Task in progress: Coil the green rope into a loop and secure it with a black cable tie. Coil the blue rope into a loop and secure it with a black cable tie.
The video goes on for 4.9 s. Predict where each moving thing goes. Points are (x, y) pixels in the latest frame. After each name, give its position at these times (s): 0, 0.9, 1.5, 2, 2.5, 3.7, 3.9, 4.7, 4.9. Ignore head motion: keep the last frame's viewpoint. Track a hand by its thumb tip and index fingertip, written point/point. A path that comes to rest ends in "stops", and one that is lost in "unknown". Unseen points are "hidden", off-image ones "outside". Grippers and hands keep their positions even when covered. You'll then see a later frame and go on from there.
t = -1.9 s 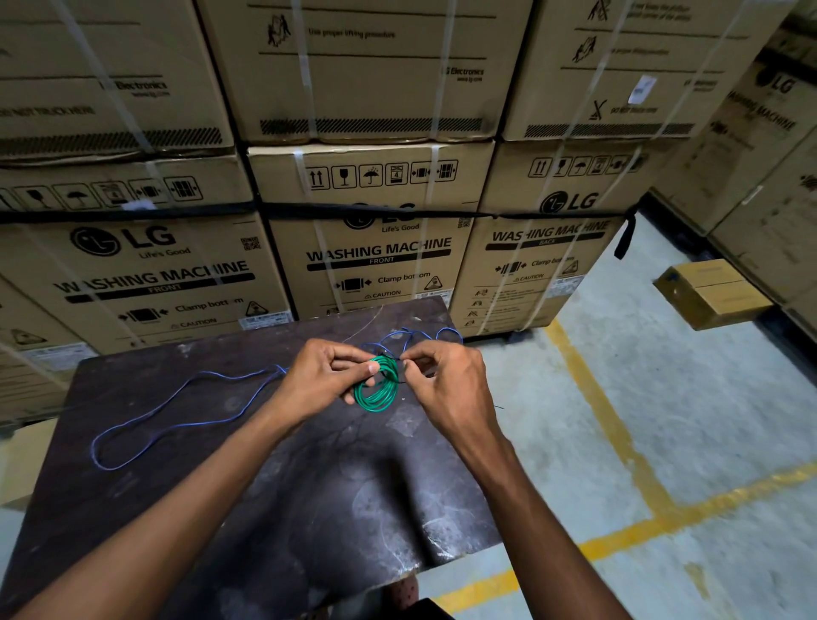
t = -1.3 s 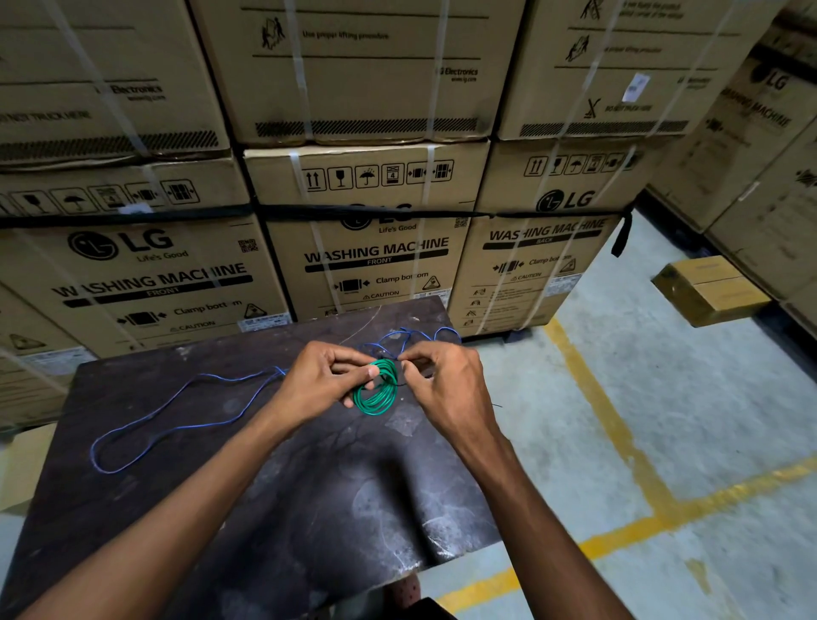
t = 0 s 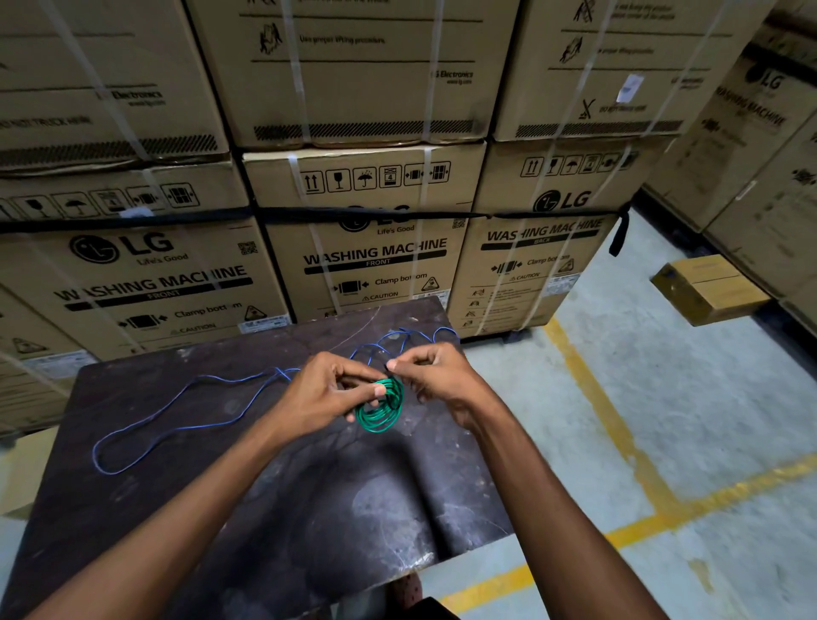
green rope coil: (380, 405) (388, 410) (386, 406) (384, 403) (383, 415) (461, 454) (457, 452) (464, 454) (464, 454)
black cable tie: (389, 372) (404, 357) (393, 351) (389, 342) (393, 379) (469, 463) hidden hidden hidden
blue rope: (251, 394) (251, 394) (251, 394) (251, 394) (251, 394) (251, 394) (251, 394) (311, 372) (307, 377)
left hand: (382, 390)/(391, 381) (391, 392)/(399, 384) (388, 387)/(397, 378) (384, 383)/(390, 375) (390, 408)/(393, 398) (452, 449)/(453, 443) (442, 435)/(442, 429) (390, 351)/(388, 340) (382, 357)/(379, 352)
right hand: (386, 366)/(390, 375) (417, 329)/(418, 328) (392, 357)/(392, 365) (386, 350)/(385, 356) (404, 390)/(398, 407) (476, 443)/(474, 440) (475, 429)/(471, 427) (422, 343)/(423, 341) (420, 336)/(418, 341)

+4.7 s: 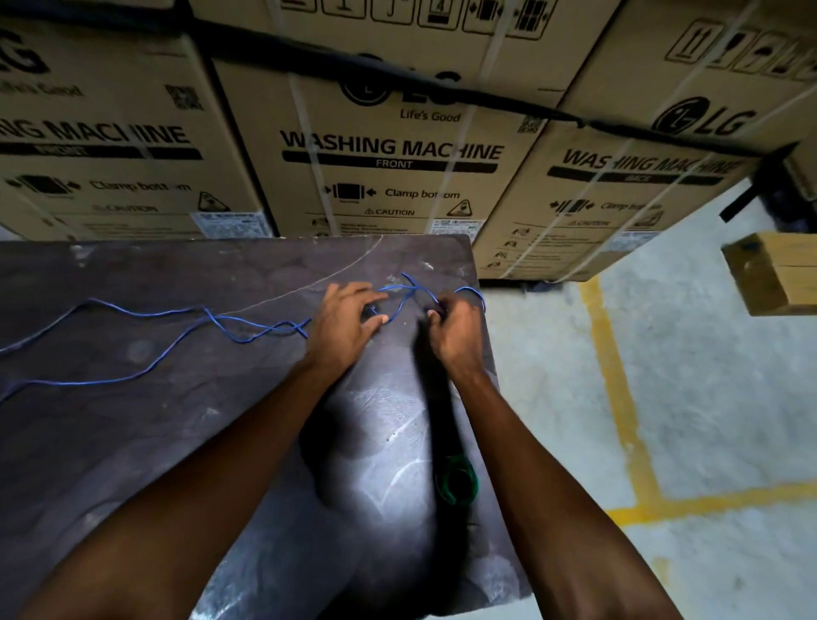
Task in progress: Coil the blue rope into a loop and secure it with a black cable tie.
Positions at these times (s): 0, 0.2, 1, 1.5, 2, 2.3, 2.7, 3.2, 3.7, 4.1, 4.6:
blue rope: (255, 330) (247, 336) (22, 396) (37, 406) outside outside outside outside outside outside outside
left hand: (381, 318)/(382, 299) (368, 323)/(366, 313) (190, 268)/(201, 237) outside outside outside outside outside outside unknown
right hand: (432, 313)/(433, 309) (431, 305)/(427, 310) (231, 258)/(233, 262) (152, 212)/(171, 226) outside outside outside/(32, 189) outside outside outside outside

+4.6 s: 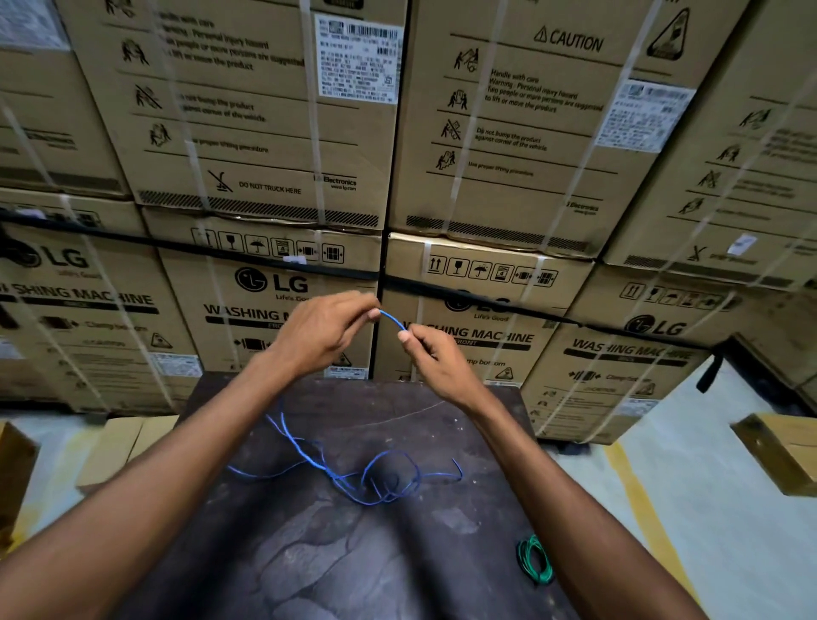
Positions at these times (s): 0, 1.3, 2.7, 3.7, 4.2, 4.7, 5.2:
blue rope: (336, 472) (356, 461) (320, 441) (424, 261) (432, 251) (427, 256) (418, 266)
left hand: (376, 310)/(371, 312) (388, 292)/(379, 287) (390, 287)/(379, 282) (402, 315)/(397, 335) (389, 301)/(376, 316) (394, 329)/(372, 345) (387, 307)/(379, 314)
right hand: (403, 331)/(422, 356) (403, 309)/(394, 323) (401, 284)/(390, 286) (419, 253)/(410, 241) (443, 232)/(424, 219) (430, 246)/(420, 234) (411, 276)/(402, 264)

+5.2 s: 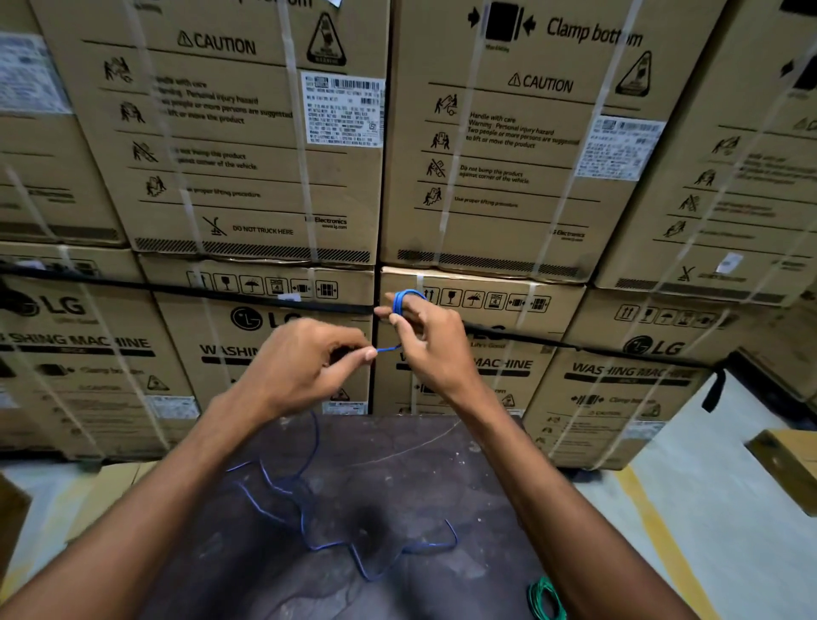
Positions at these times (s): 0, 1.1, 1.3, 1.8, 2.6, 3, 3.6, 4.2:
blue rope: (403, 307) (407, 324) (412, 308) (416, 315) (404, 312) (393, 307) (383, 330) (388, 285)
left hand: (373, 351)/(365, 356) (378, 286)/(374, 308) (397, 312)/(402, 332) (377, 339)/(366, 348) (387, 311)/(404, 319) (381, 346)/(388, 352) (363, 280)/(363, 282) (384, 327)/(393, 345)
right hand: (397, 316)/(388, 304) (404, 312)/(386, 310) (411, 289)/(392, 287) (409, 313)/(397, 312) (409, 293)/(382, 293) (396, 293)/(383, 285) (385, 312)/(367, 328) (395, 270)/(372, 262)

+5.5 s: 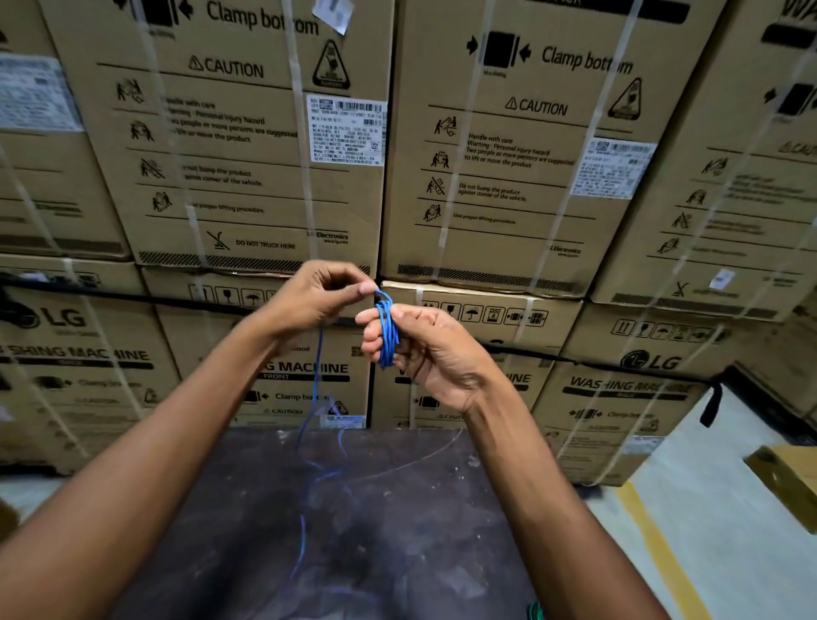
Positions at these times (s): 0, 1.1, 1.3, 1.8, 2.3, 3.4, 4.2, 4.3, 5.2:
blue rope: (387, 331) (391, 336) (397, 313) (399, 307) (390, 331) (400, 308) (399, 301) (406, 303) (394, 337)
left hand: (376, 293)/(381, 298) (383, 296)/(378, 293) (384, 288)/(392, 292) (389, 360)/(385, 386) (381, 301)/(374, 298) (375, 301)/(371, 308) (388, 334)/(401, 354) (389, 347)/(400, 366) (383, 288)/(373, 292)
right hand: (387, 312)/(362, 320) (391, 318)/(368, 332) (399, 294)/(371, 299) (398, 295)/(383, 292) (391, 308)/(375, 328) (397, 302)/(387, 316) (404, 282)/(382, 282) (409, 285)/(390, 287) (392, 318)/(369, 333)

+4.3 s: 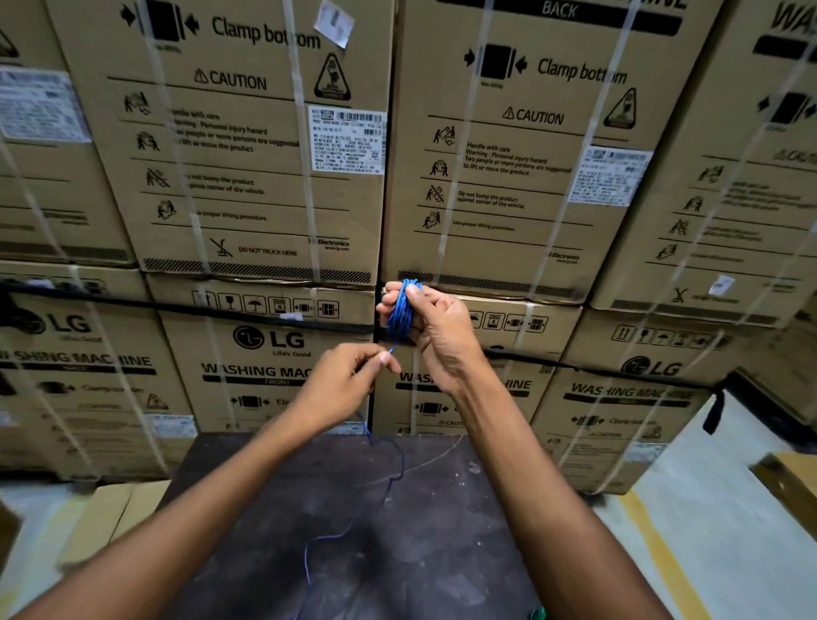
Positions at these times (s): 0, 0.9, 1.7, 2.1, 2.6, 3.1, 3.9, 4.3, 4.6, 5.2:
blue rope: (403, 308) (391, 342) (406, 327) (388, 347) (401, 323) (409, 337) (383, 364) (393, 321) (405, 324) (386, 358)
left hand: (387, 352)/(398, 370) (381, 294)/(371, 298) (381, 342)/(362, 353) (382, 306)/(373, 304) (397, 359)/(395, 397) (377, 360)/(370, 375) (379, 327)/(378, 327) (384, 334)/(399, 356) (389, 369)/(393, 398) (378, 325)/(364, 318)
right hand: (406, 291)/(388, 292) (389, 322)/(367, 337) (401, 318)/(390, 330) (395, 320)/(372, 344) (412, 299)/(383, 305) (415, 317)/(397, 326) (392, 340)/(366, 361) (402, 304)/(372, 309) (411, 307)/(391, 312) (390, 335)/(376, 365)

